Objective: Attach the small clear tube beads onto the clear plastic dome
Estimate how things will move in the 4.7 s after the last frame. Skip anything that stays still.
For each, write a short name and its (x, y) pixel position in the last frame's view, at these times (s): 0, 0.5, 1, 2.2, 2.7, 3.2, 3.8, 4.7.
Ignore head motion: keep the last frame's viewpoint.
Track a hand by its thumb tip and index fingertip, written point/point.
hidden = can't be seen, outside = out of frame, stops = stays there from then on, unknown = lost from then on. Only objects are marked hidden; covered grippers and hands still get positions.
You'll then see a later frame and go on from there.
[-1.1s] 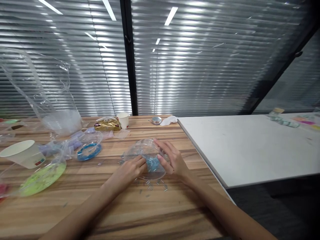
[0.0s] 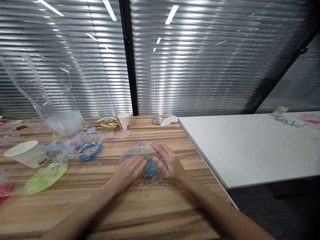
clear plastic dome: (144, 163) (144, 163) (146, 158) (148, 158) (146, 158) (145, 161) (149, 158) (146, 160)
left hand: (144, 165)/(145, 168) (140, 162)/(146, 160) (140, 161)/(145, 159) (141, 165)/(147, 163) (142, 167)/(150, 161) (139, 165)/(150, 156) (139, 163)/(148, 155) (141, 163)/(147, 158)
right hand: (155, 159)/(149, 144) (155, 158)/(149, 144) (160, 152)/(154, 140) (161, 154)/(156, 140) (160, 155)/(155, 140) (159, 157)/(152, 144) (164, 151)/(158, 139) (159, 157)/(153, 142)

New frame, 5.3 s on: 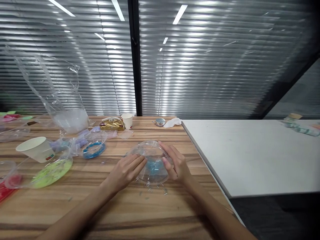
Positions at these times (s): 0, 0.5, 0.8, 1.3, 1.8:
clear plastic dome: (150, 162) (148, 169) (150, 164) stops
left hand: (141, 166)/(147, 161) (140, 164)/(149, 155) (140, 163)/(146, 157) (140, 162)/(145, 157) (143, 164)/(149, 158)
right hand: (164, 159)/(158, 143) (159, 163)/(153, 148) (163, 158)/(158, 145) (165, 157)/(160, 144) (166, 154)/(161, 143)

